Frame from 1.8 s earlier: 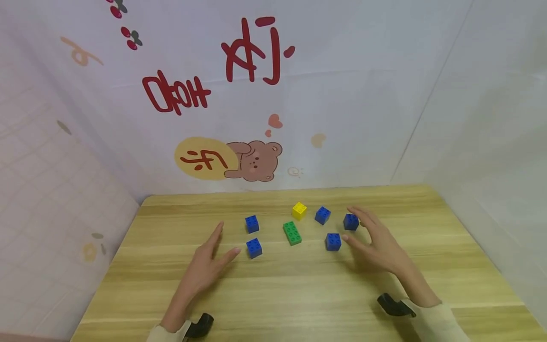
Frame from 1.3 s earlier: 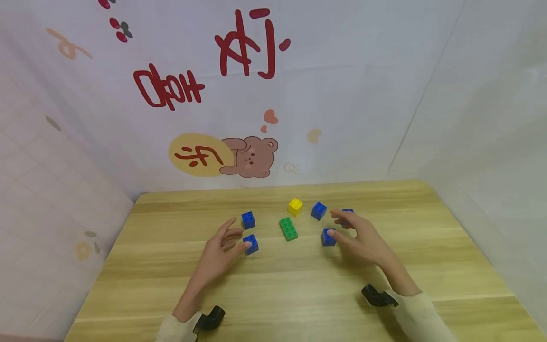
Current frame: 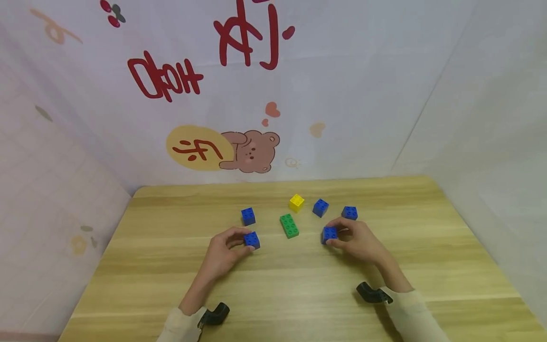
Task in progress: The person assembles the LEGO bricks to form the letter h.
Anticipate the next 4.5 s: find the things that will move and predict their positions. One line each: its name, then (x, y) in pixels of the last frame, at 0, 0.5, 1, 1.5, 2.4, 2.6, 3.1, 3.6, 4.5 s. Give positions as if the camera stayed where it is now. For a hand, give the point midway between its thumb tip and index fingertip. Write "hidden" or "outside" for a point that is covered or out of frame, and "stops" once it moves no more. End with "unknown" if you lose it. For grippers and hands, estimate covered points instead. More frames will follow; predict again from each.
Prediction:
blue square brick: (251, 240) (257, 243) (262, 245) (266, 248) (277, 252) (281, 253) (286, 254) (289, 257) hidden
blue square brick: (329, 235) (324, 238) (318, 242) (313, 245) (303, 250) (302, 249) (302, 244) (298, 247) (295, 251)
left hand: (251, 243) (255, 245) (261, 248) (265, 251) (276, 255) (280, 256) (285, 257) (290, 259) (293, 260)
right hand: (328, 238) (322, 242) (316, 246) (311, 250) (299, 253) (298, 252) (298, 246) (293, 250) (291, 255)

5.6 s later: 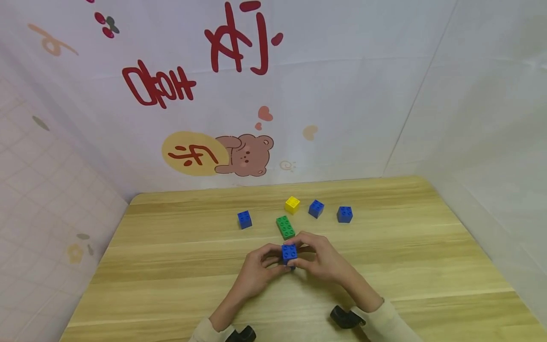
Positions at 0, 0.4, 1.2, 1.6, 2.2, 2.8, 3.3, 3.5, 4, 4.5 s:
blue square brick: hidden hidden hidden hidden (287, 263) (281, 256) stops
blue square brick: (289, 253) (289, 253) (290, 252) (289, 253) (288, 251) (281, 246) stops
left hand: (289, 261) (289, 260) (289, 261) (289, 261) (287, 260) (279, 255) (273, 252) (268, 249) (250, 233) (234, 223)
right hand: (286, 257) (286, 257) (286, 257) (286, 257) (289, 253) (301, 240) (317, 226) (325, 220) (339, 212) (347, 210)

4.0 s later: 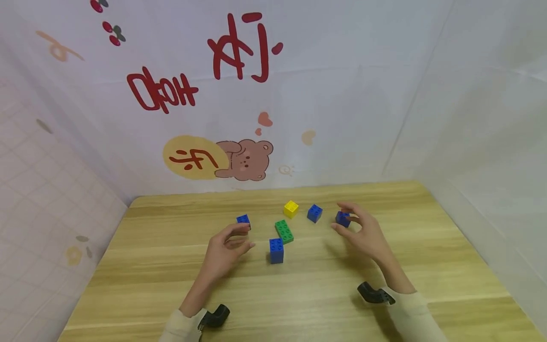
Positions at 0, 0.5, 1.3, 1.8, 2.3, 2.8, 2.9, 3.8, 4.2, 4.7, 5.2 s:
blue square brick: (244, 220) (244, 220) (243, 222) (243, 221) (243, 227) (243, 230) (244, 231) (249, 241) (252, 245) (255, 251) (254, 250)
blue square brick: (343, 219) (343, 219) (342, 220) (339, 223) (334, 228) (328, 231) (326, 233) (313, 246) (308, 250) (303, 254) (302, 255)
left hand: (249, 236) (234, 226) (241, 221) (243, 222) (243, 228) (244, 231) (245, 232) (250, 243) (253, 248) (256, 253) (256, 253)
right hand: (336, 216) (345, 214) (344, 220) (342, 224) (337, 230) (331, 235) (329, 236) (314, 249) (309, 253) (303, 258) (302, 260)

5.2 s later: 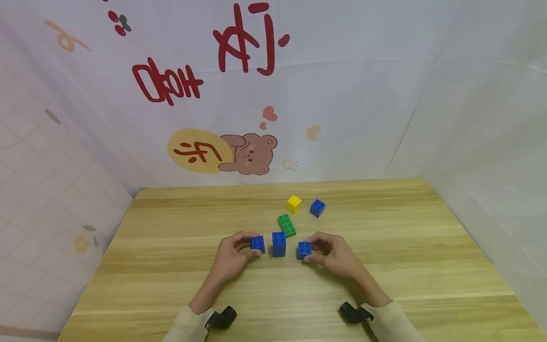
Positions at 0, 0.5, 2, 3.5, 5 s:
blue square brick: (257, 244) (259, 250) (270, 267) (291, 263) (291, 263)
blue square brick: (304, 250) (303, 253) (297, 264) hidden hidden
left hand: (258, 247) (260, 253) (271, 272) (294, 266) (295, 266)
right hand: (305, 254) (304, 257) (298, 269) (292, 275) (292, 276)

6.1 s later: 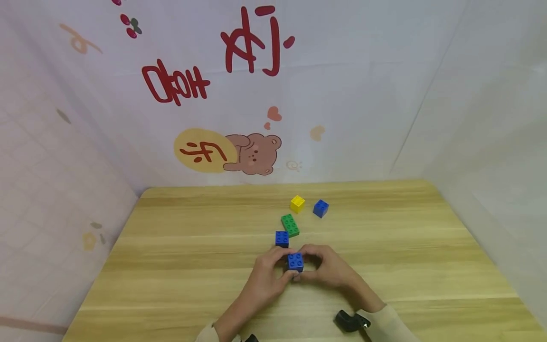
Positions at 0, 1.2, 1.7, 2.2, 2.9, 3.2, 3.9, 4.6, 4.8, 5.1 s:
blue square brick: (295, 261) (295, 257) (295, 257) (297, 253) (301, 248) (301, 247) (300, 244) (299, 238) stops
blue square brick: hidden (294, 269) (293, 269) (296, 264) (299, 259) (298, 258) (297, 256) (298, 249) stops
green rectangular brick: (290, 225) (290, 225) (290, 225) (290, 225) (290, 225) (291, 226) (284, 224) (269, 218) (267, 217) (272, 215)
left hand: (298, 265) (269, 237) (262, 223) (273, 219) (289, 221) (291, 223) (281, 226) (266, 221) stops
right hand: (294, 274) (295, 270) (294, 269) (297, 264) (299, 259) (298, 258) (297, 255) (297, 249) stops

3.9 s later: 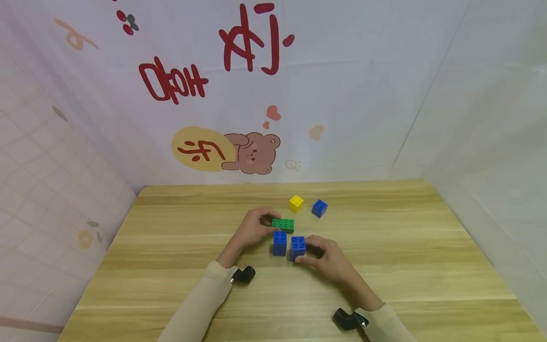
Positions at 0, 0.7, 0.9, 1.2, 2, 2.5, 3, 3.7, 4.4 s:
green rectangular brick: (283, 224) (267, 218) (266, 217) (271, 215) (282, 220) (284, 225) (285, 229) stops
left hand: (280, 226) (264, 221) (263, 220) (267, 219) (280, 224) (282, 228) (283, 232) (283, 236) (284, 237)

